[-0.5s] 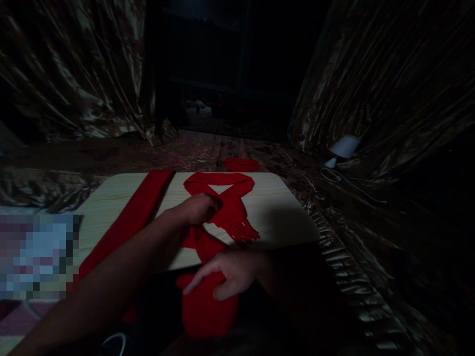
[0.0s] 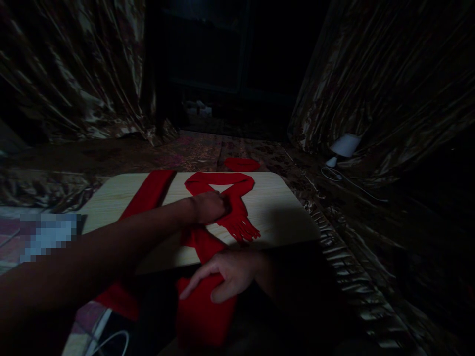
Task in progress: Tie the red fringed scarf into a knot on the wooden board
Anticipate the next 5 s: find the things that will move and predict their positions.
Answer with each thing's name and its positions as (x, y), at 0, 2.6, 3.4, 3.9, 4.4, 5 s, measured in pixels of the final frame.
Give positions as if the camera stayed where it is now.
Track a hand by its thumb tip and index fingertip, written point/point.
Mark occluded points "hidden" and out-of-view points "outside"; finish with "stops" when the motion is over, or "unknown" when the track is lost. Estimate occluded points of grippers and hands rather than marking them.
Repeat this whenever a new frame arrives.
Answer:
red fringed scarf: (229, 208) (226, 185) (227, 187) (231, 188) (230, 197) (237, 194)
left hand: (218, 215)/(224, 213) (215, 180)/(220, 178) (217, 181)/(220, 179) (217, 186)/(219, 184) (218, 213)/(222, 205) (236, 208)/(230, 190)
right hand: (213, 303)/(185, 298) (223, 198)/(222, 196) unknown

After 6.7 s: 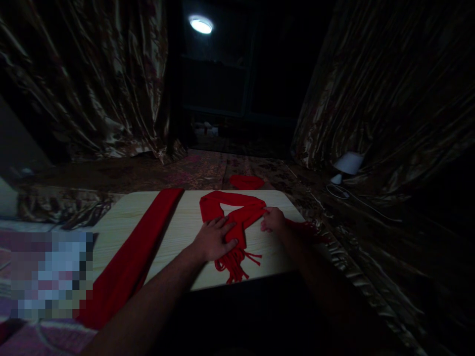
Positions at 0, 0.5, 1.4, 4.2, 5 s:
left hand: (237, 241)/(235, 222) (237, 241)/(234, 222) (226, 212)/(223, 211) (219, 223)/(212, 209) (218, 219)/(208, 207)
right hand: (260, 213)/(259, 212) (258, 204)/(259, 201) (256, 202)/(258, 196) (280, 213)/(283, 209) (259, 204)/(257, 200)

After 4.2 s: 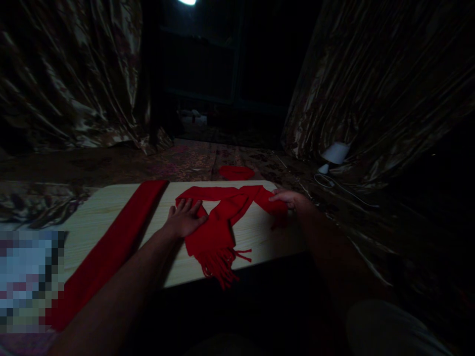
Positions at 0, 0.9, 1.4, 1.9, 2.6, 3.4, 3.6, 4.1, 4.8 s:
red fringed scarf: (225, 211) (224, 211) (223, 210) (225, 211) (222, 213) (217, 210) (215, 209) (215, 213) (213, 213)
left hand: (207, 215)/(199, 201) (206, 211)/(195, 199) (206, 210)/(195, 199) (207, 212)/(199, 200) (211, 212)/(212, 202) (203, 207)/(201, 201) (199, 205)/(197, 202) (199, 206)/(191, 198) (153, 201)/(131, 196)
right hand: (269, 203)/(273, 198) (248, 194)/(247, 191) (235, 186)/(235, 183) unknown

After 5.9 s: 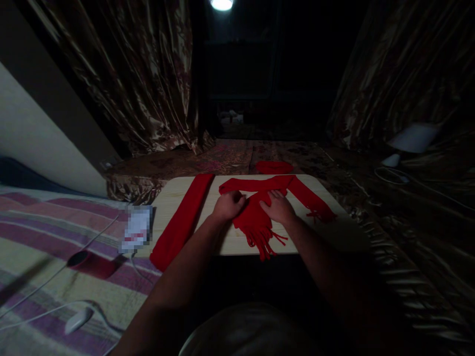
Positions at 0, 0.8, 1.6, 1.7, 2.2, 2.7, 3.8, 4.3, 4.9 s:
left hand: (244, 198)/(242, 199) (237, 198)/(237, 195) (233, 197)/(231, 190) (236, 198)/(235, 191) (238, 199)/(237, 196) (238, 199)/(234, 192) (242, 211)/(241, 199) stops
right hand: (261, 201)/(268, 192) (268, 200)/(264, 195) (281, 196)/(281, 182) (275, 195)/(276, 183) (272, 194)/(277, 184) (265, 200)/(270, 190) (267, 199)/(269, 191) (315, 205)/(318, 201) (311, 199)/(310, 191)

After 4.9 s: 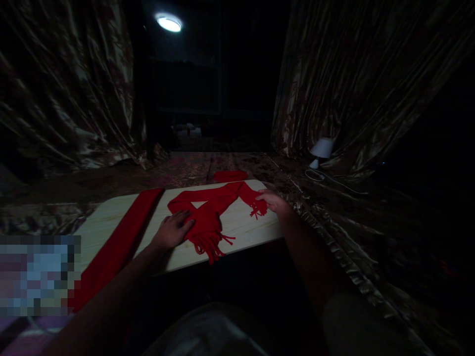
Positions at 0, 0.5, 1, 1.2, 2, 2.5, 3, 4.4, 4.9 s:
right hand: (256, 200)/(255, 194) (257, 200)/(260, 202) (256, 207)/(254, 209) (256, 207)/(256, 210) (251, 210)/(259, 216) (253, 209)/(254, 214) unknown

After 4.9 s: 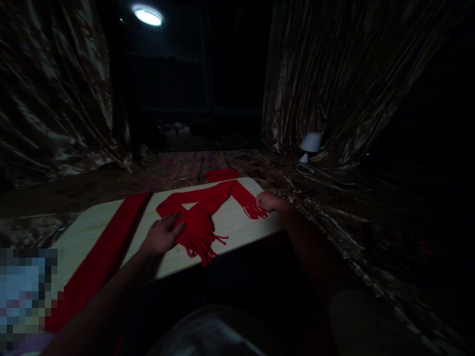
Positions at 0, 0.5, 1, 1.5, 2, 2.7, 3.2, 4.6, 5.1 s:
left hand: (183, 224)/(181, 216) (183, 223)/(181, 215) (172, 236)/(172, 242) (187, 243)/(188, 231) (184, 239)/(192, 229) (194, 242)/(195, 233) (192, 243)/(197, 236) (190, 232)/(191, 220) (190, 231)/(194, 219)
right hand: (260, 206)/(258, 206) (228, 216)/(225, 218) (216, 231)/(214, 233) (212, 234)/(209, 234) (212, 229)/(212, 229) (209, 231)/(209, 231) (209, 232)/(209, 231) (202, 228)/(199, 231) (197, 263)/(195, 258)

